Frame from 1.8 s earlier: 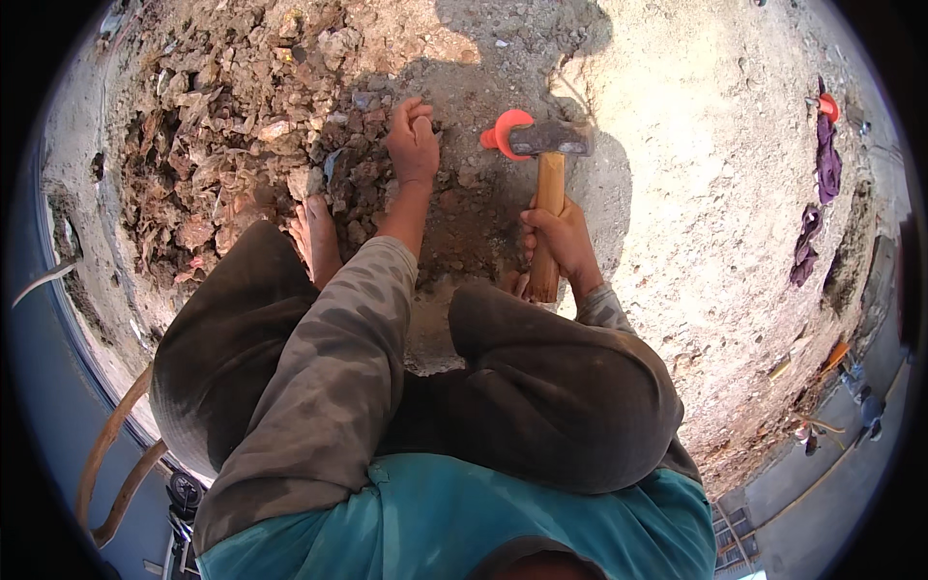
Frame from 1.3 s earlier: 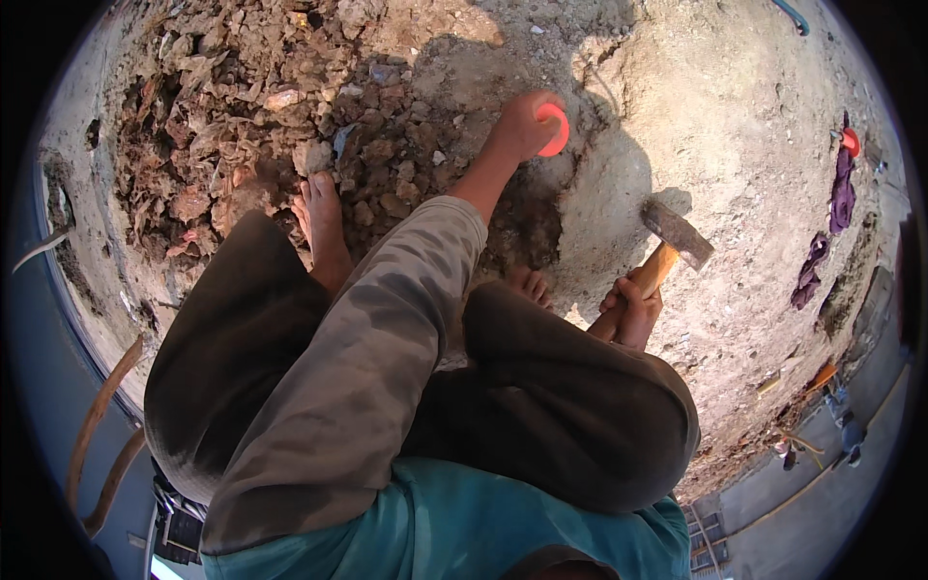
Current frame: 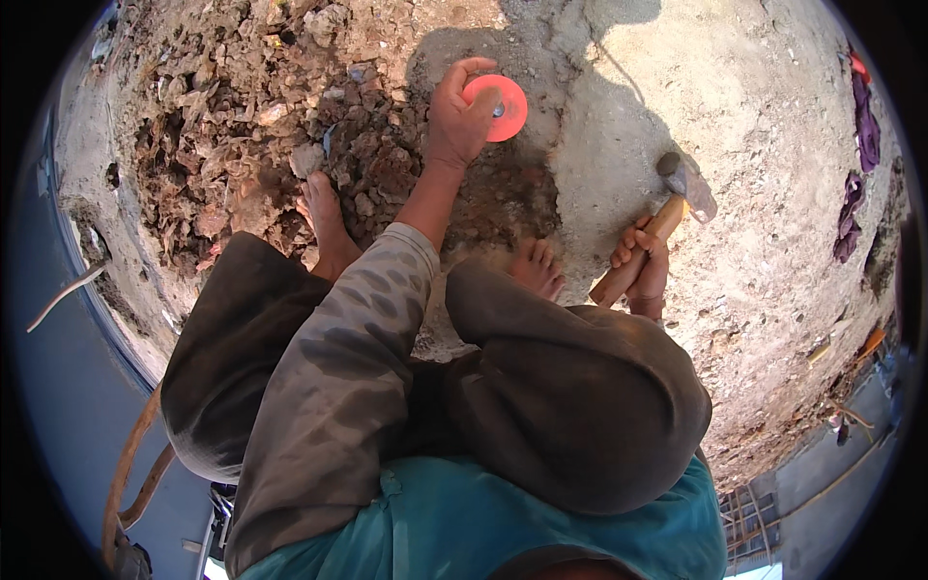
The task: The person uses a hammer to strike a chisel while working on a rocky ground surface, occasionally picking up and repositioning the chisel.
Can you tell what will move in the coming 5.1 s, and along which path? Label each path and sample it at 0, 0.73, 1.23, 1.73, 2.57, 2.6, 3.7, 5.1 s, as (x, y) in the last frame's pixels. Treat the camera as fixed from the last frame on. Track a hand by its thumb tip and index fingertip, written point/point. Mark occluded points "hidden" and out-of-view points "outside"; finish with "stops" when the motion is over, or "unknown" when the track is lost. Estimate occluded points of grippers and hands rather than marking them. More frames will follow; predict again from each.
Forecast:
hammer with wooden handle: (664, 222) (661, 221) (662, 221) (658, 221) (661, 226) (663, 226) (609, 113) (767, 52)
chisel with orange hand guard: (494, 110) (519, 197) (500, 204) (531, 109) (514, 59) (530, 56) (537, 61) (538, 75)
left hand: (491, 92)/(490, 72) (516, 191)/(526, 181) (495, 204)/(511, 191) (536, 120)/(533, 95) (546, 67)/(537, 60) (552, 67)/(542, 56) (579, 86)/(563, 49) (563, 95)/(553, 65)
right hand: (641, 234)/(640, 221) (636, 230)/(636, 217) (635, 229)/(635, 217) (635, 229)/(635, 217) (642, 234)/(639, 224) (643, 233)/(640, 224) (597, 158)/(605, 126) unknown

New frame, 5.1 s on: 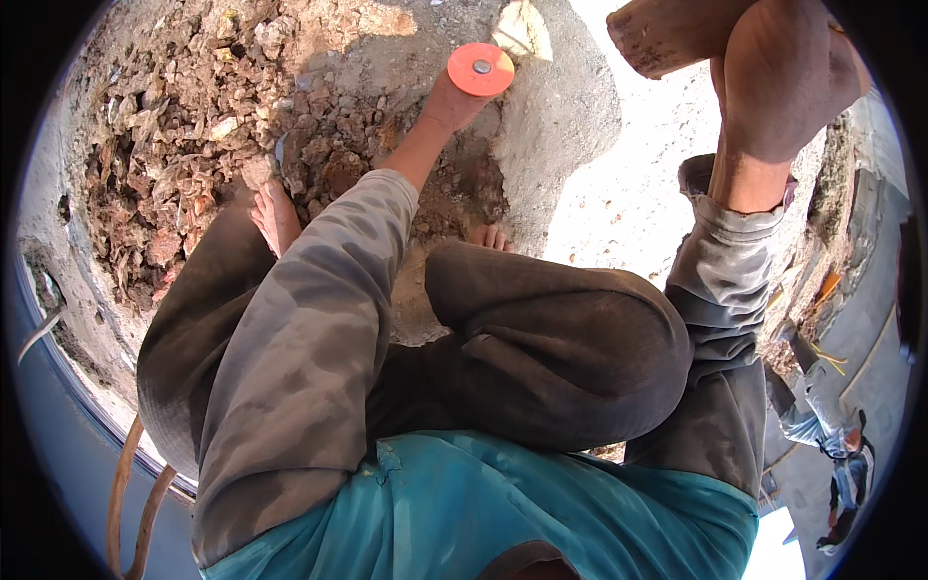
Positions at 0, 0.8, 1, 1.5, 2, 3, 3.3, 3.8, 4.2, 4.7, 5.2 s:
hammer with wooden handle: (682, 29) (513, 96) (570, 14) (550, 59) (523, 118) (628, 196) (616, 176) (520, 94) (584, 15) (587, 27) (605, 181)
chisel with orange hand guard: (480, 71) (462, 83) (477, 74) (474, 79) (458, 85) (456, 80) (468, 73) (465, 89) (481, 80) (477, 85) (445, 169)
left hand: (502, 89)/(492, 62) (498, 84)/(489, 63) (501, 88)/(485, 61) (497, 90)/(484, 64) (496, 99)/(483, 72) (485, 84)/(472, 82) (497, 82)/(482, 77) (502, 86)/(494, 69) (498, 94)/(489, 77) (492, 100)/(486, 83) (469, 173)/(469, 154)
right hand: outside (517, 133)/(522, 116) (547, 70)/(546, 38) (543, 101)/(545, 91) (533, 170)/(540, 162) (623, 209)/(613, 202) (593, 185)/(599, 175) (506, 107)/(515, 89) (525, 29)/(540, 16) (524, 37)/(537, 18) (590, 204)/(593, 196)

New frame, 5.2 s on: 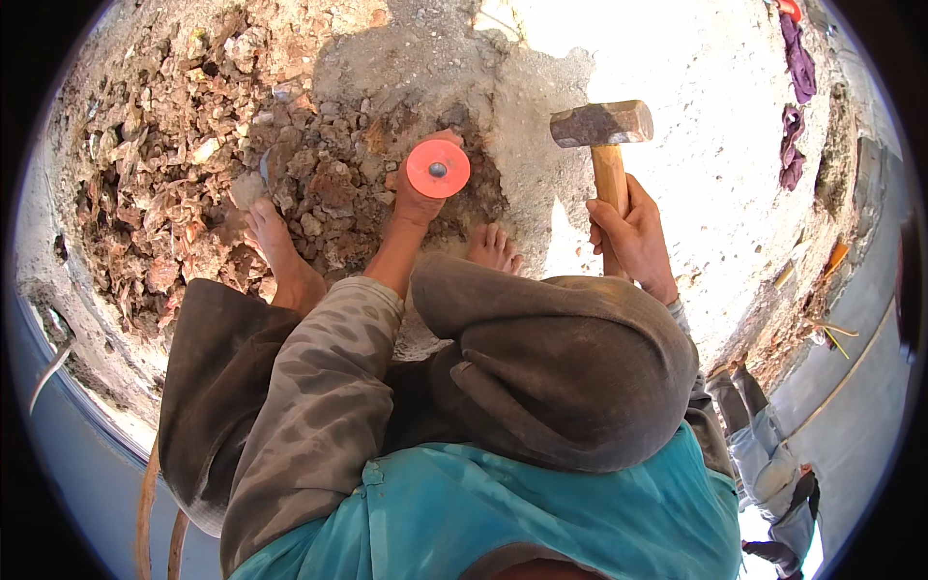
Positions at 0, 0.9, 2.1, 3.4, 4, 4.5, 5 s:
hammer with wooden handle: (609, 174) (626, 200) (546, 69) (575, 163) (594, 198) (582, 201) (574, 197)
chisel with orange hand guard: (438, 170) (385, 160) (450, 41) (428, 116) (405, 41) (364, 125) (367, 172)
left hand: (463, 172)/(462, 152) (411, 151)/(409, 161) (478, 47)/(469, 21) (447, 116)/(437, 93) (434, 31)/(432, 36) (386, 100)/(383, 104) (383, 150)/(381, 161)
right hand: (594, 200)/(596, 190) (623, 204)/(614, 190) (532, 90)/(534, 78) (561, 196)/(565, 188) (585, 220)/(575, 209) (567, 218)/(559, 207) (555, 213)/(548, 201)

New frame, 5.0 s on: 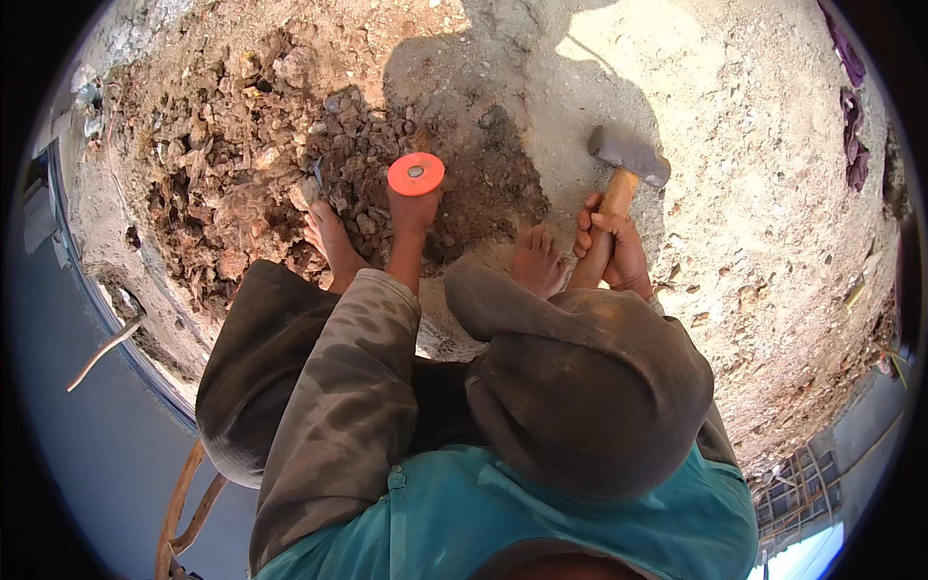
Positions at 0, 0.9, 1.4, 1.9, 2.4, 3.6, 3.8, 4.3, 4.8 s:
hammer with wooden handle: (618, 197) (624, 196) outside (422, 31) (477, 104) (423, 50) (444, 40) (466, 58) (509, 83)
chisel with orange hand guard: (416, 175) (385, 113) (408, 74) (431, 83) (430, 128) (432, 57) (442, 69) (439, 77) (446, 137)
left hand: (429, 154)/(429, 164) (410, 96)/(409, 103) (434, 70)/(421, 69) (453, 82)/(438, 77) (461, 126)/(449, 118) (457, 60)/(441, 51) (462, 69)/(450, 62) (460, 73)/(445, 67) (464, 121)/(454, 116)
right hand: (597, 214)/(591, 201) (601, 216)/(603, 206) (367, 8)/outside (406, 56)/(426, 42) (472, 128)/(486, 118) (418, 61)/(435, 40) (429, 60)/(454, 50) (460, 82)/(482, 76) (498, 107)/(513, 106)

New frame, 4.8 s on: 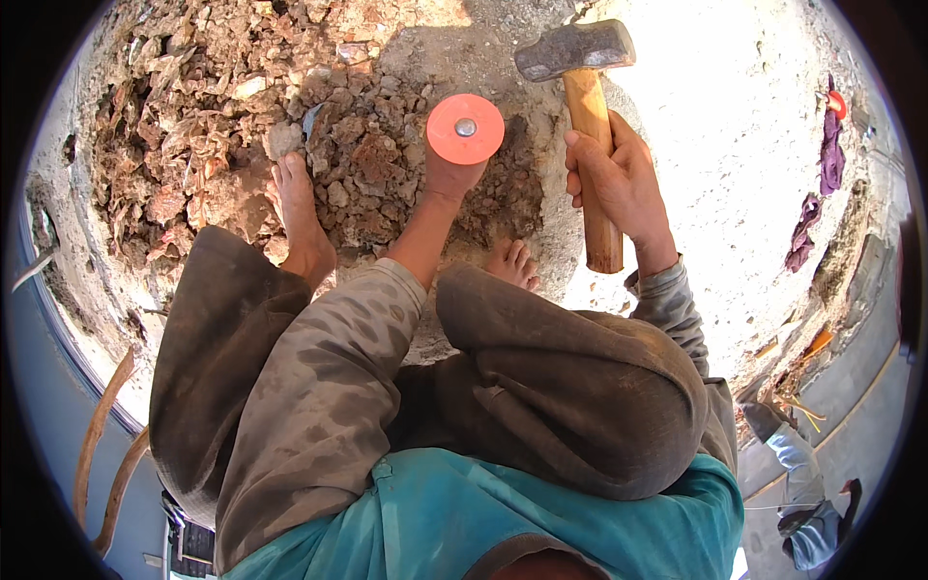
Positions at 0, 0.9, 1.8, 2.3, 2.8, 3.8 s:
hammer with wooden handle: (587, 113) (539, 47) (593, 23) (599, 80) (571, 131) (570, 228)
chisel with orange hand guard: (465, 129) (466, 47) (476, 48) (478, 60) (504, 193) (400, 127)
left hand: (491, 120)/(480, 111) (497, 46)/(484, 31) (502, 57)/(489, 47) (500, 66)/(491, 60) (515, 186)/(509, 169) (434, 122)/(427, 134)
right hand: (572, 131)/(575, 133) (524, 60)/(538, 63) outside outside (568, 155)/(570, 158) (573, 266)/(574, 253)

